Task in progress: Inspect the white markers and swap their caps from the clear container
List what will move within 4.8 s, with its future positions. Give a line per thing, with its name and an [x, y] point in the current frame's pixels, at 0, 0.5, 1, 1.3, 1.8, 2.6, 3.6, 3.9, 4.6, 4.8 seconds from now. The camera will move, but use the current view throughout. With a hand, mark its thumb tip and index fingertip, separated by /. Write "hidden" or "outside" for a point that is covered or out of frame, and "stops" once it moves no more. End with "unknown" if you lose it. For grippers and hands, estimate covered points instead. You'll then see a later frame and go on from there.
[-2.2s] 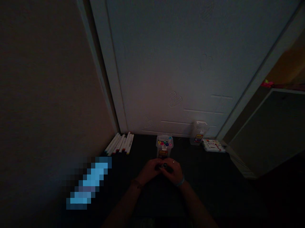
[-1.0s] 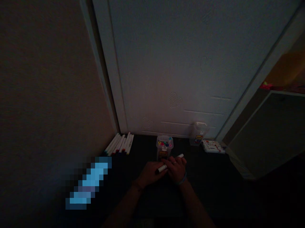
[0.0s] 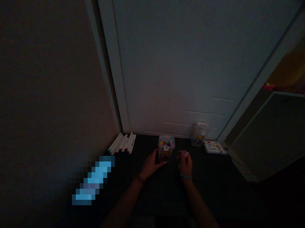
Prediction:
white marker with dark cap: [183, 158] [191, 153] [193, 137] [182, 139] [174, 145] [173, 147] hidden hidden hidden hidden
right hand: [182, 154]/[179, 153] [200, 146]/[196, 142] [204, 132]/[202, 125] [191, 133]/[191, 126] [176, 144]/[178, 138] [175, 145]/[175, 145] [182, 146]/[177, 145] [184, 147]/[179, 147] [180, 148]/[174, 146] [179, 147]/[172, 146]

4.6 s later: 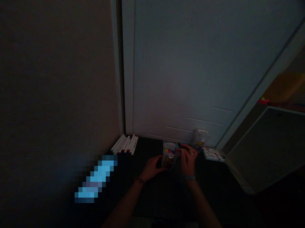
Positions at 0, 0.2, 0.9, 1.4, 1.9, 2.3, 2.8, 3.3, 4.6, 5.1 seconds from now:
white marker with yellow cap: [135, 146] [135, 146] [135, 146] [135, 146] [136, 144] [141, 148] [139, 149] [169, 182] [166, 175] [166, 174]
left hand: [167, 169]/[165, 156] [167, 168]/[166, 157] [167, 169]/[165, 156] [148, 149]/[152, 150] [138, 150]/[136, 146] [139, 152]/[136, 152] [135, 159]/[135, 160] [154, 187]/[156, 183] [154, 171]/[155, 171] [152, 170]/[154, 172]
right hand: [183, 151]/[177, 150] [181, 150]/[175, 149] [181, 153]/[174, 148] [169, 169]/[182, 153] [168, 169]/[181, 152] [172, 166]/[183, 153] [178, 163]/[187, 154] [188, 175]/[178, 175] [178, 177]/[174, 174] [178, 176]/[176, 174]

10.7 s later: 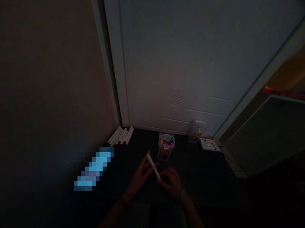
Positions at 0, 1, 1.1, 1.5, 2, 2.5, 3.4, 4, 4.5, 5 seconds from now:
white marker with yellow cap: [153, 167] [157, 176] [157, 176] [158, 178] [159, 179] [160, 179] [159, 177] stops
left hand: [153, 167]/[149, 153] [158, 175]/[160, 166] [158, 176]/[160, 166] [159, 180]/[160, 169] [159, 181]/[161, 175] [159, 187]/[162, 175] [159, 184]/[160, 175] stops
right hand: [158, 182]/[159, 178] [166, 171]/[162, 173] [166, 170]/[162, 172] [164, 165]/[162, 167] [163, 166]/[162, 169] [164, 165]/[162, 168] [162, 168]/[158, 168] [160, 171]/[158, 169] stops

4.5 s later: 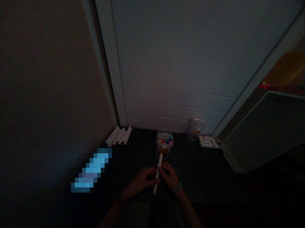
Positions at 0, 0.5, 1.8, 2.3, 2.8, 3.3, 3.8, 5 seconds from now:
white marker with yellow cap: [158, 174] [158, 173] [159, 178] [165, 176] [160, 168] [151, 170] [149, 169] [159, 171]
left hand: [159, 182]/[158, 171] [159, 182]/[159, 172] [157, 179]/[160, 173] [157, 178]/[160, 173] [150, 170]/[152, 165] [147, 170]/[149, 166] [146, 170]/[148, 167] [159, 174]/[162, 168]
right hand: [159, 169]/[156, 166] [159, 170]/[156, 166] [155, 179]/[157, 175] [156, 176]/[156, 175] [168, 165]/[169, 167] [154, 176]/[153, 171] [155, 174]/[153, 164] [159, 175]/[156, 169]

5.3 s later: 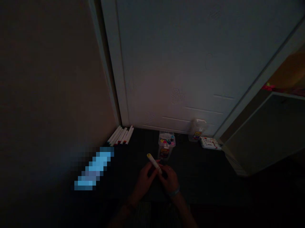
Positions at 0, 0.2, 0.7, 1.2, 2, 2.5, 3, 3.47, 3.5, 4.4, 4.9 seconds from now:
white marker with yellow cap: [155, 164] [149, 163] [159, 164] [160, 163] [190, 137] [173, 129] [173, 130] [169, 136] [169, 136] [168, 138] [168, 139]
left hand: [158, 170]/[159, 161] [153, 165]/[149, 154] [149, 162]/[150, 164] [149, 161]/[150, 166] [152, 162]/[156, 166] [155, 165]/[153, 154] [165, 158]/[160, 142] [164, 157]/[162, 146] stops
right hand: [159, 173]/[157, 168] [158, 173]/[156, 167] [171, 164]/[170, 164] [173, 163]/[171, 163] [214, 135]/[206, 136] [176, 120]/[176, 122] [176, 123]/[175, 124] [170, 130]/[171, 130] [169, 131]/[171, 130] [168, 136]/[169, 136] [168, 136]/[169, 137]

